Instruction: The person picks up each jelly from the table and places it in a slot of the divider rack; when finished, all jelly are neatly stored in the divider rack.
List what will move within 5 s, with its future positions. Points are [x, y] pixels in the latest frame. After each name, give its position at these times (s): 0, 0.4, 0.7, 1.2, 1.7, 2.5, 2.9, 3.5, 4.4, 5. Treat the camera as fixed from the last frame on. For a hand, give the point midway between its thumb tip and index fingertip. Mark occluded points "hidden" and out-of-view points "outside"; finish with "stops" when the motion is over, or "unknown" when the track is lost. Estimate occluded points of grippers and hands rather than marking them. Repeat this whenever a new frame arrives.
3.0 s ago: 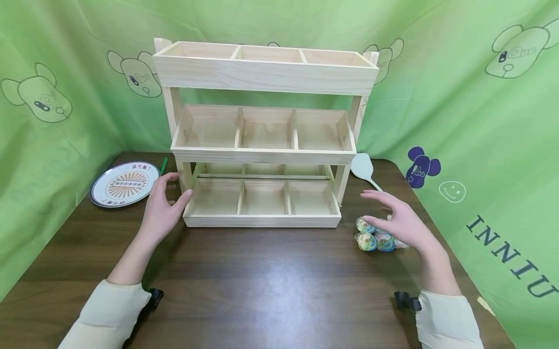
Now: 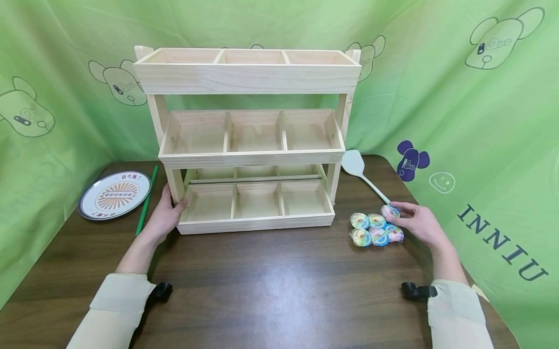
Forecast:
pink jelly cup: [390, 212] [393, 206] [389, 203] [376, 203] [359, 202] [326, 202] [313, 200] [293, 198] [261, 197] [247, 199]
right hand: [395, 212] [398, 205] [393, 203] [379, 202] [361, 202] [329, 204] [315, 202] [296, 199] [262, 199] [247, 200]

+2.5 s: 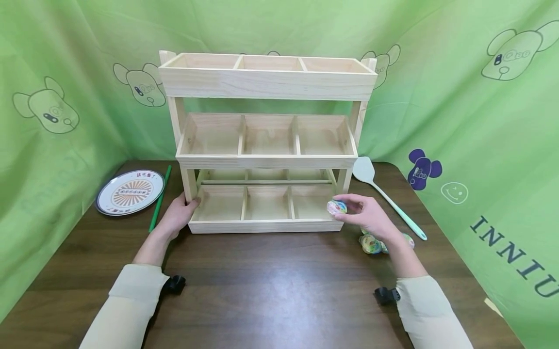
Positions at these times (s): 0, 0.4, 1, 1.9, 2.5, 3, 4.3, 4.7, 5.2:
pink jelly cup: [336, 207] [324, 205] [304, 202] [273, 200] [258, 201] [247, 200] [220, 197] [218, 195] [213, 195]
right hand: [339, 209] [326, 207] [306, 203] [273, 202] [258, 202] [246, 201] [218, 200] [216, 196] [210, 199]

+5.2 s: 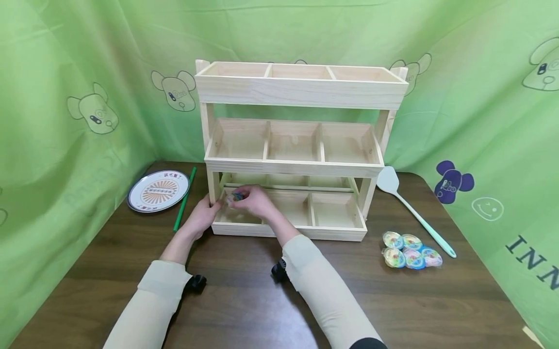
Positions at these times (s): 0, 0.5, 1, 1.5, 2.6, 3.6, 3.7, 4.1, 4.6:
right hand: [232, 201] [233, 202] [232, 200] [237, 195] [255, 203] [300, 211] [304, 213] [325, 216] [354, 223]

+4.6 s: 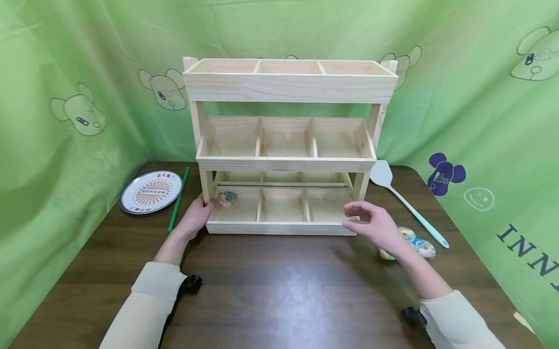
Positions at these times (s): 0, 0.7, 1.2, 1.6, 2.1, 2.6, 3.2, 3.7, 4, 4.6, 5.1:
yellow jelly cup: [387, 233] [387, 233] [387, 233] [385, 234] [384, 233] [380, 233] [375, 232] [377, 225] [377, 220] [366, 220] [347, 218]
right hand: [348, 217] [377, 221] [389, 227] [387, 233] [383, 233] [380, 234] [376, 232] [380, 227] [380, 222] [365, 220] [347, 219]

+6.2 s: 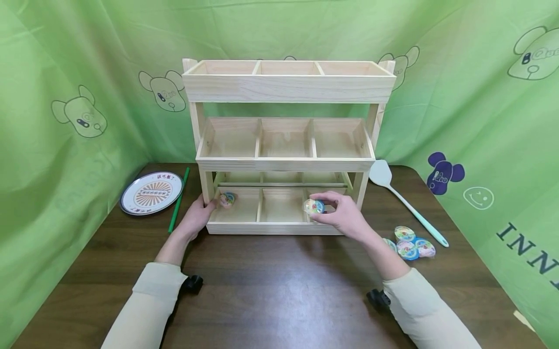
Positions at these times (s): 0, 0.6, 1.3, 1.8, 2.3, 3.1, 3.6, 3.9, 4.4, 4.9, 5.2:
yellow jelly cup: [314, 207] [291, 206] [265, 209] [253, 210] [247, 208] [239, 209] stops
right hand: [314, 208] [290, 207] [264, 211] [251, 211] [245, 209] [238, 213] [236, 215] [236, 215] [241, 206] [265, 206] [278, 211]

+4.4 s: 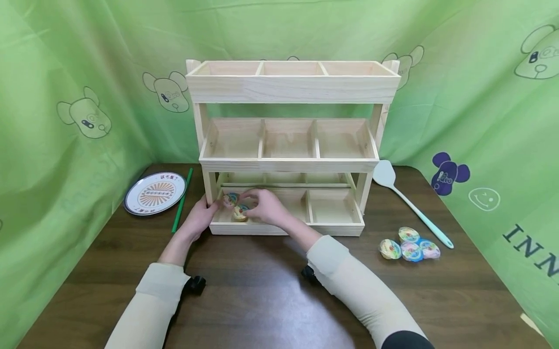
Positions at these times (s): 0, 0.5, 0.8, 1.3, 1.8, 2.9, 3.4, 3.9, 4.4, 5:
yellow jelly cup: [390, 249] [390, 249] [390, 249] [390, 249] [390, 249] [390, 249] [388, 249] [375, 249] [370, 250] [360, 246]
right hand: [244, 207] [268, 206] [281, 212] [308, 218] [342, 223] [394, 240] [395, 246] [384, 250] [374, 254] [364, 250]

